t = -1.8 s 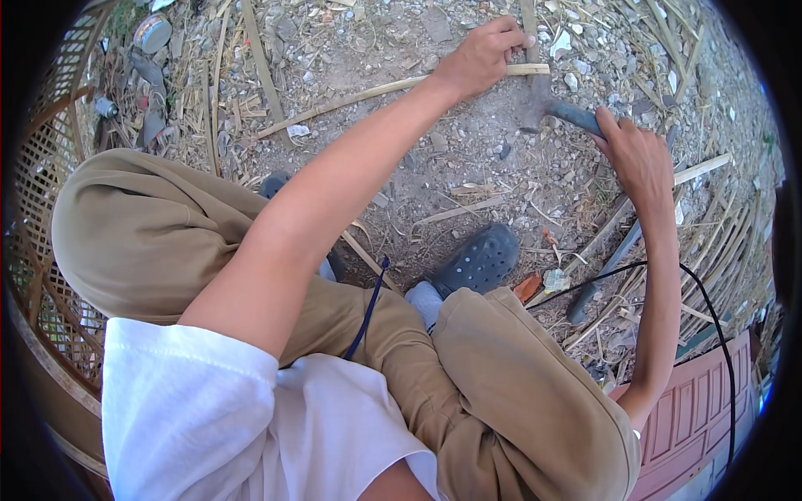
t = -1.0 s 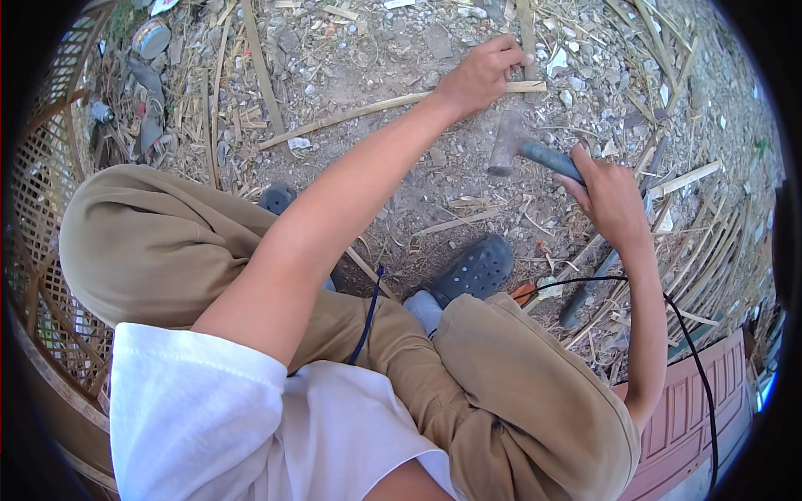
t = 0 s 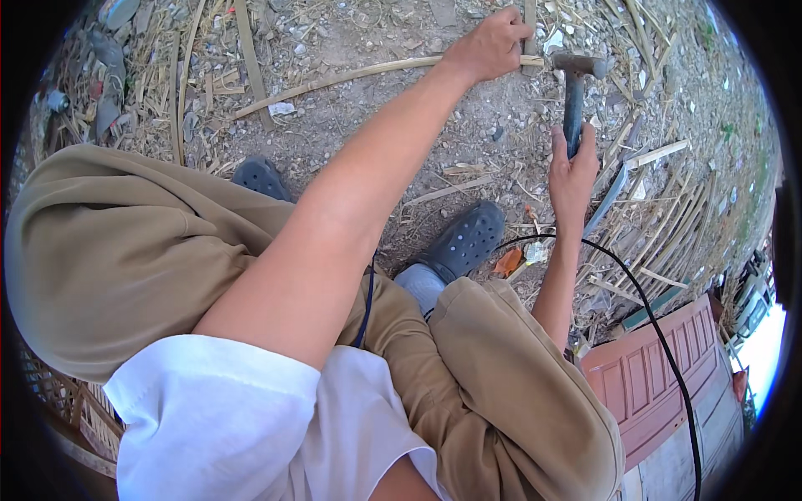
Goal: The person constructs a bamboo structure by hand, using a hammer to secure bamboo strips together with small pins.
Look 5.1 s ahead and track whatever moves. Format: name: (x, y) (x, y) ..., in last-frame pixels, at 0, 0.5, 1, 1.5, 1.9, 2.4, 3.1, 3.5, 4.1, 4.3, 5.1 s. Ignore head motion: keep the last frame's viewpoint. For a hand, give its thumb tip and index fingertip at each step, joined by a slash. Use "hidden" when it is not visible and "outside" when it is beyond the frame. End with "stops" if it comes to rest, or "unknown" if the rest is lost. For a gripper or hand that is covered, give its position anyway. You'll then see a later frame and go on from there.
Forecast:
hammer with blue-grey handle: (574, 103) (572, 96) (613, 100) (577, 98) (599, 97) (567, 98) (599, 96) (615, 97) (616, 85) (581, 89) (555, 106)
right hand: (557, 126)/(568, 131) (570, 121)/(581, 130) (582, 116)/(593, 126) (561, 118)/(573, 124) (568, 117)/(580, 125) (565, 118)/(575, 127) (576, 119)/(589, 126) (586, 117)/(600, 120) (579, 114)/(592, 113) (571, 115)/(584, 114) (549, 129)/(556, 126)

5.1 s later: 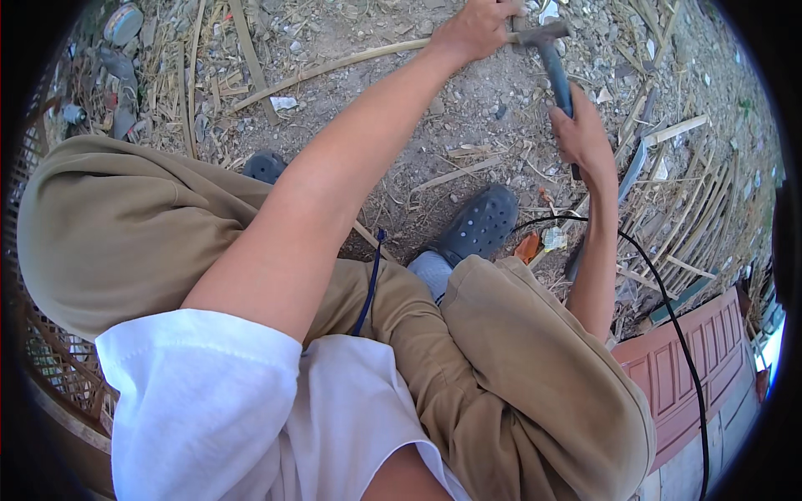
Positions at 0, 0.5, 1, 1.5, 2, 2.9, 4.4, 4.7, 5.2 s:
hammer with blue-grey handle: (556, 75) (559, 88) (623, 130) hidden (659, 109) (663, 146) (553, 38) (544, 48) (527, 58)
left hand: (505, 18)/(520, 14) (485, 11)/(516, 11) (505, 29)/(516, 23) (511, 36)/(517, 24) (507, 39)/(521, 29) (515, 38)/(515, 28) (499, 31)/(495, 19) stops
right hand: (553, 100)/(561, 97) (547, 118)/(556, 113) (599, 164)/(606, 156) unknown

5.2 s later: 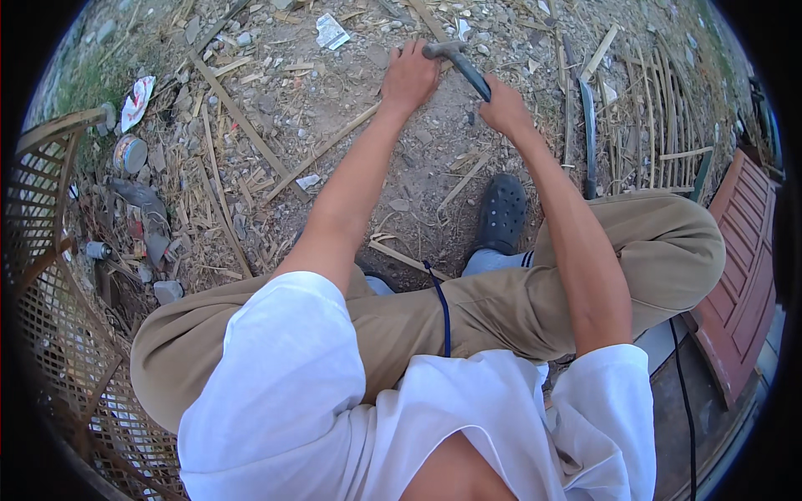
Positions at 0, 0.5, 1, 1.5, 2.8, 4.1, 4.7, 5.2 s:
hammer with blue-grey handle: (470, 73) (453, 73) (442, 81) (406, 105) (447, 73) (444, 79) (452, 79) (450, 77)
left hand: (439, 63)/(432, 57) (426, 60)/(424, 53) (430, 58)/(425, 53) (423, 65)/(417, 53) (434, 68)/(431, 40) (440, 88)/(433, 40) (438, 98)/(446, 40) (438, 95)/(448, 38)
right hand: (483, 104)/(482, 82) (455, 108)/(463, 90) (434, 109)/(447, 98) (403, 145)/(416, 131) (463, 102)/(461, 94) (444, 103)/(453, 103) (450, 104)/(462, 105) (448, 102)/(460, 101)

